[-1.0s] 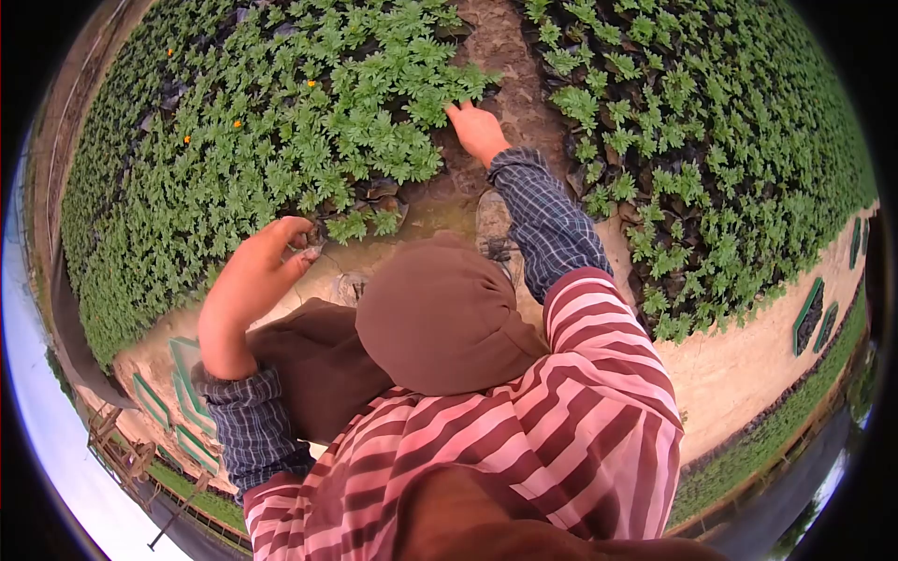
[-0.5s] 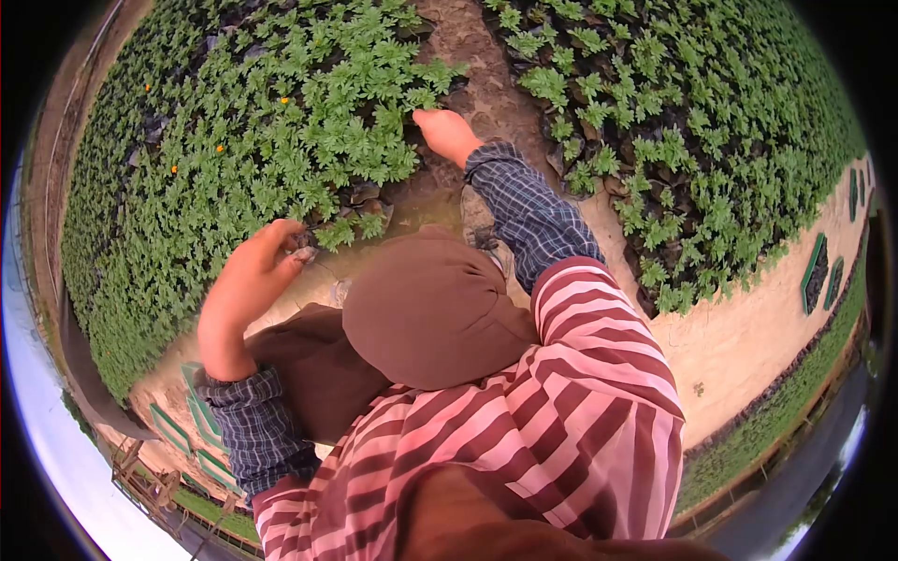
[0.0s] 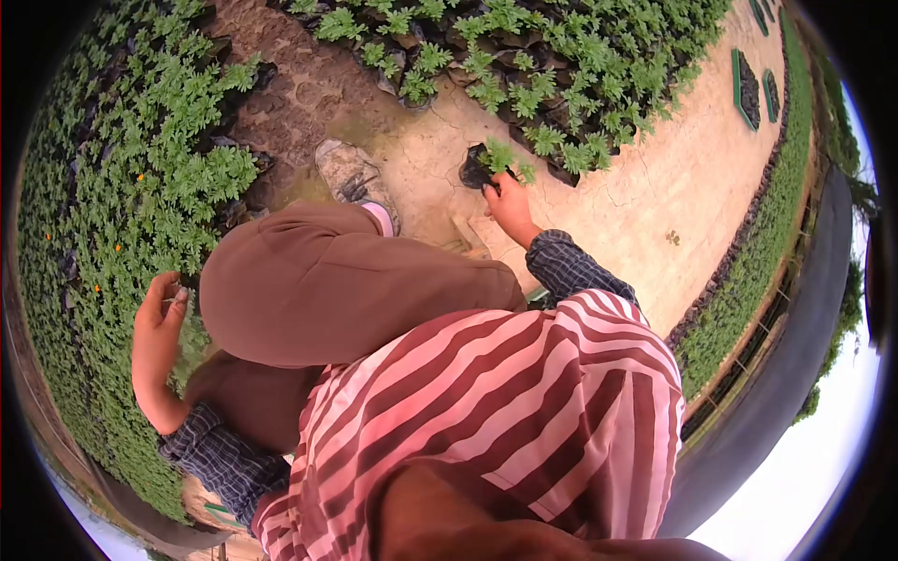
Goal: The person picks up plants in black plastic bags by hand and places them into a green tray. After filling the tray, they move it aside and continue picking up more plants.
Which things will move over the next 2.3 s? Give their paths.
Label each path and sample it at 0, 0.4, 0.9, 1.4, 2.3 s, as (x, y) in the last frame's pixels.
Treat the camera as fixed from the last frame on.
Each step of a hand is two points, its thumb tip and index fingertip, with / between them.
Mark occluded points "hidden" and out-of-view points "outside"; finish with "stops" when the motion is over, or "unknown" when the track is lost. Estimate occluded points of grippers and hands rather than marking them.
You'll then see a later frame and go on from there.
green seedling in black plastic bag: (490, 164) (537, 172) hidden hidden hidden
green seedling in black plastic bag: (251, 74) (251, 74) (251, 74) (241, 76) (481, 139)
right hand: (483, 186)/(489, 181) (523, 196)/(529, 183) (285, 108)/(259, 100) (250, 90)/(241, 87) (485, 160)/(487, 150)

